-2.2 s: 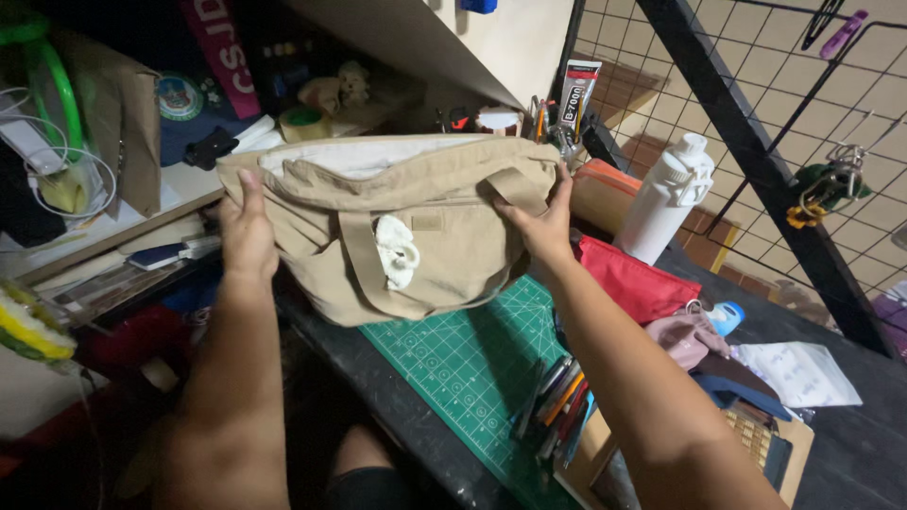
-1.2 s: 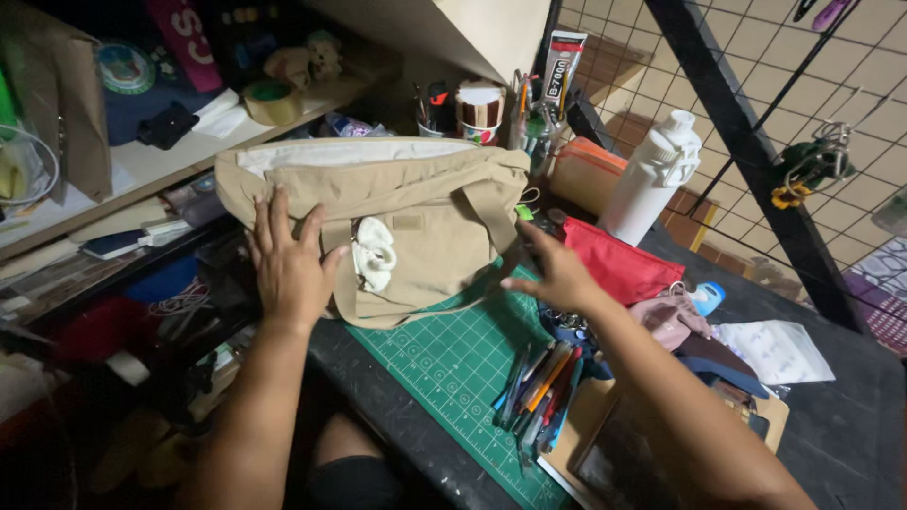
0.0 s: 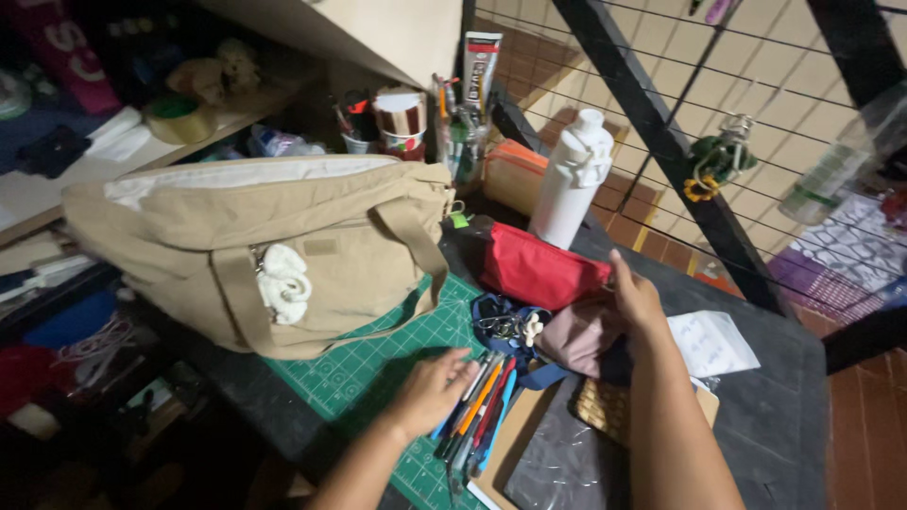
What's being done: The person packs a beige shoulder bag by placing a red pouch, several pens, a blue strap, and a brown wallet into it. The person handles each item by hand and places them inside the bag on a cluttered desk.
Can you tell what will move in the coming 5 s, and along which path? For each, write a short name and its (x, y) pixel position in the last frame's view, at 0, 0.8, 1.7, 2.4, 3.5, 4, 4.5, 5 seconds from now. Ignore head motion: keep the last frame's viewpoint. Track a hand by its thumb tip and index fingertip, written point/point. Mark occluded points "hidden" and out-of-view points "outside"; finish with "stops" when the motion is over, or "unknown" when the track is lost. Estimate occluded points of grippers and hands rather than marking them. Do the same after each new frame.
red zip pouch: (541, 269) (536, 258) (548, 423) (528, 433) (549, 444) (530, 427) (528, 431) (543, 440)
small white printed packet: hidden hidden hidden hidden hidden (461, 339) (345, 346) (324, 371)
left hand: (473, 364)/(468, 353) (446, 379)/(441, 372) (453, 393)/(474, 399) (437, 405)/(466, 385) (523, 395)/(520, 380) (450, 332)/(443, 304) (361, 350)/(338, 321) (523, 383)/(522, 390)
right hand: (616, 255)/(615, 277) (586, 242)/(594, 234) (479, 456)/(497, 398) (590, 401)/(591, 388) (557, 445)/(550, 383) (548, 456)/(547, 380) (560, 450)/(549, 374) (555, 445)/(556, 365)

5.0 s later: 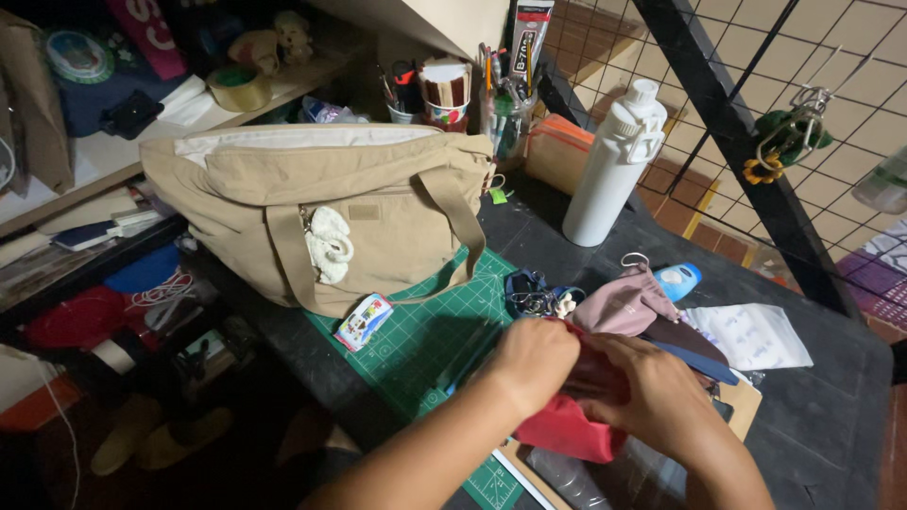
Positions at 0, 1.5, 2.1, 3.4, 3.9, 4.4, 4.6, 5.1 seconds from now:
red zip pouch: (574, 404) (584, 393) (576, 400) (581, 398) (568, 390) (561, 389) (557, 388) (581, 396)
small white bottle: hidden hidden (572, 383) (397, 308) stops
dark red lip tint tube: hidden hidden hidden hidden (525, 351) (405, 344) (409, 348) (420, 362)
left hand: (557, 352)/(555, 358) (582, 403)/(571, 387) (564, 398)/(573, 358) (568, 398)/(564, 393) (507, 326)/(521, 298) (396, 358)/(387, 349) (450, 347)/(444, 339) (546, 423)/(558, 414)
right hand: (586, 411)/(592, 334) (580, 422)/(593, 331) (582, 424)/(599, 330) (581, 426)/(596, 329) (584, 418)/(597, 328) (580, 417)/(594, 331) (581, 422)/(590, 329) (576, 427)/(597, 331)

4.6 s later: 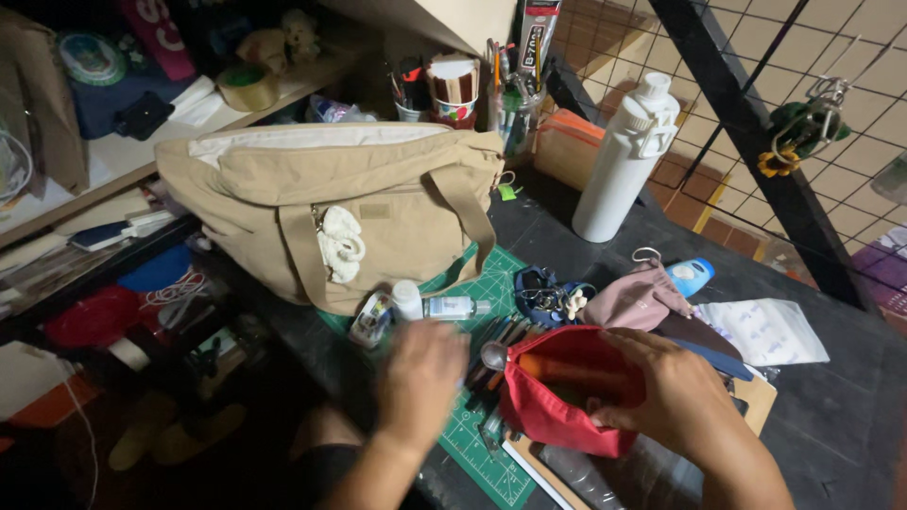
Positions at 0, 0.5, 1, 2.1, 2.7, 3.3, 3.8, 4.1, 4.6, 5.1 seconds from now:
red zip pouch: (571, 388) (595, 397) (584, 399) (593, 398) (591, 394) (578, 386) (577, 386) (593, 397) (594, 394) (578, 383)
pink lip balm tube: hidden hidden (550, 360) (422, 349) stops
orange spray bottle: (567, 373) hidden hidden hidden (578, 368) (491, 244) (480, 253) (476, 263) stops
small bottle with bright green cap: hidden hidden hidden hidden hidden (572, 391) (572, 391) (555, 370) (525, 333) (493, 293)
left hand: (464, 346)/(457, 337) (559, 424)/(571, 414) (552, 365)/(563, 357) (571, 372)/(570, 366) (557, 376)/(568, 353) (501, 232)/(483, 211) (488, 254)/(467, 232) (591, 342)/(588, 335) (564, 375)/(562, 374) (486, 314)/(487, 271)

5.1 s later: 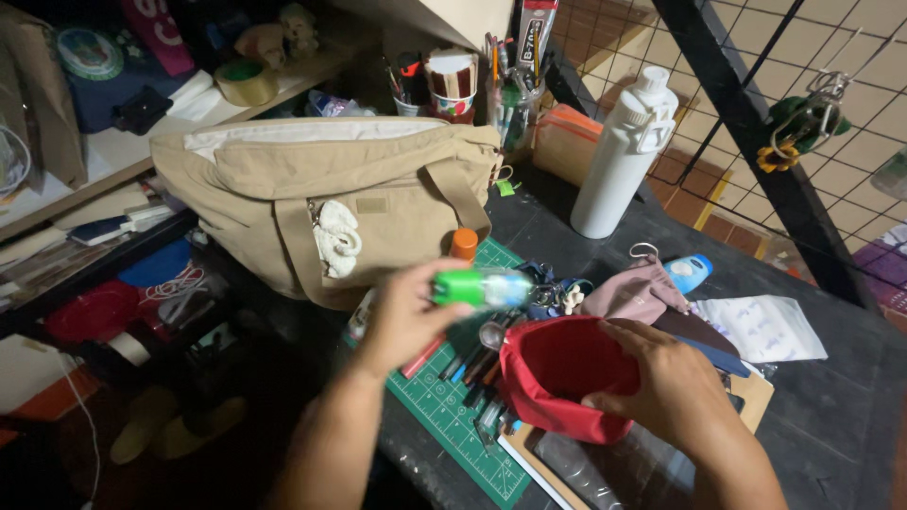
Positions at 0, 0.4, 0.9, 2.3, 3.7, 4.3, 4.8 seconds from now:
red zip pouch: (567, 378) (567, 376) (571, 377) (569, 370) (496, 329) (496, 310) (537, 292)
small bottle with bright green cap: (479, 289) (448, 325) hidden (441, 367) stops
slim translucent green bottle: hidden hidden hidden (450, 305) hidden (413, 347) (413, 347)
left hand: (474, 310)/(474, 267) (449, 335)/(439, 305) (498, 317)/(499, 314) (444, 323)/(436, 297) (430, 310)/(421, 295) (571, 367)/(562, 339) (531, 343)/(532, 327)
right hand: (590, 407)/(604, 323) (591, 402)/(608, 318) (592, 411)/(611, 319) (590, 405)/(607, 312) (572, 345)/(564, 330) (586, 335)/(568, 316) (572, 350)/(571, 327)

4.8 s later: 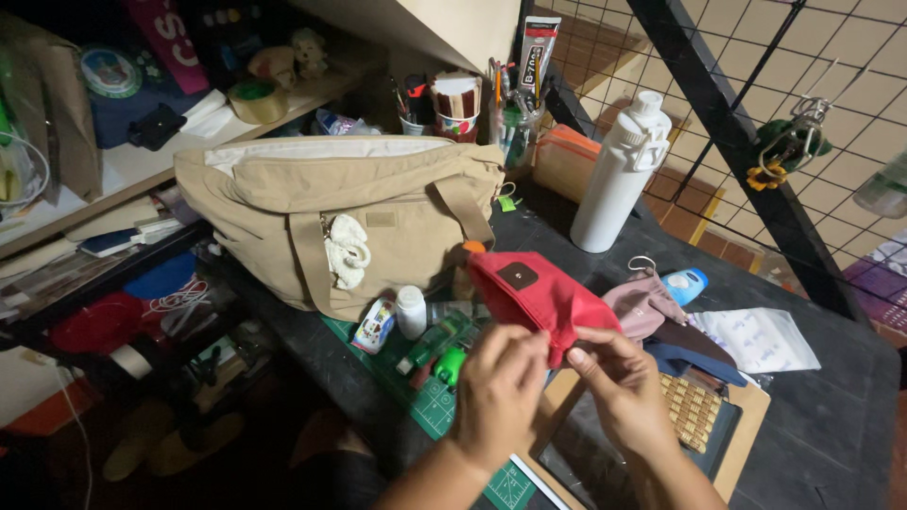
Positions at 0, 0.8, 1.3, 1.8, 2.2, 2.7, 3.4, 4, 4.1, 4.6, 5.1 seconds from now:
red zip pouch: (541, 300) (539, 328) (558, 340) (498, 342) (509, 308) (510, 330) (535, 363) (523, 340) (526, 340) (585, 341) (578, 357)
orange spray bottle: (466, 266) (466, 266) (466, 266) (466, 266) (466, 266) (466, 266) (466, 266) (466, 266) (466, 266) (474, 261) (508, 263)
left hand: (537, 349)/(538, 333) (445, 308)/(444, 299) (460, 317)/(464, 312) (476, 311)/(465, 297) (416, 300)/(403, 291) (436, 306)/(437, 301) (495, 358)/(493, 352) (494, 383)/(490, 296) (497, 384)/(494, 298) (476, 276)/(473, 242) (500, 270)/(470, 239)
right hand: (576, 358)/(574, 335) (636, 311)/(638, 292) (476, 339)/(474, 314) (510, 307)/(510, 297) (611, 279)/(612, 277) (554, 367)/(563, 351) (585, 344)/(592, 328) (568, 380)/(539, 355) (567, 371)/(549, 339) (639, 346)/(636, 315) (623, 379)/(610, 316)

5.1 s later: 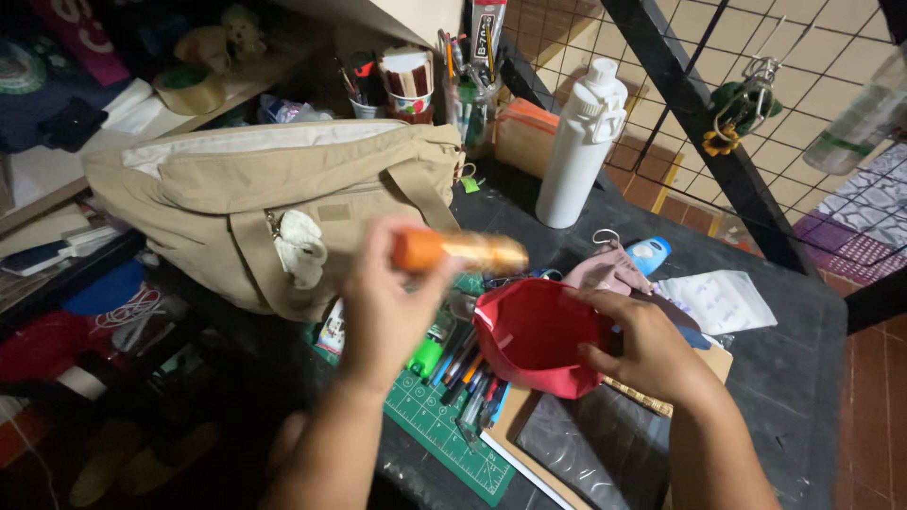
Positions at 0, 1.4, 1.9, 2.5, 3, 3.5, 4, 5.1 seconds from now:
red zip pouch: (544, 337) (545, 336) (546, 338) (557, 346) (547, 336) (547, 337) (567, 343) (550, 337)
small clear sanitizer bottle: (416, 305) (416, 305) (416, 305) (416, 305) (416, 305) (416, 305) (416, 305) (448, 273)
small white bottle: (361, 310) (361, 310) (393, 280) (540, 353) (529, 341) (529, 341) hidden hidden
orange spray bottle: (459, 252) (539, 330) stops
slim translucent green bottle: (395, 339) (395, 339) (395, 339) (395, 339) (406, 317) (414, 299) (558, 322) (563, 324)
left hand: (456, 258)/(421, 228) (487, 296)/(485, 280) (399, 296)/(374, 265) (548, 359)/(515, 345) (476, 304)/(471, 285) (399, 313)/(397, 288) (562, 331)/(566, 310) (440, 289)/(449, 269)

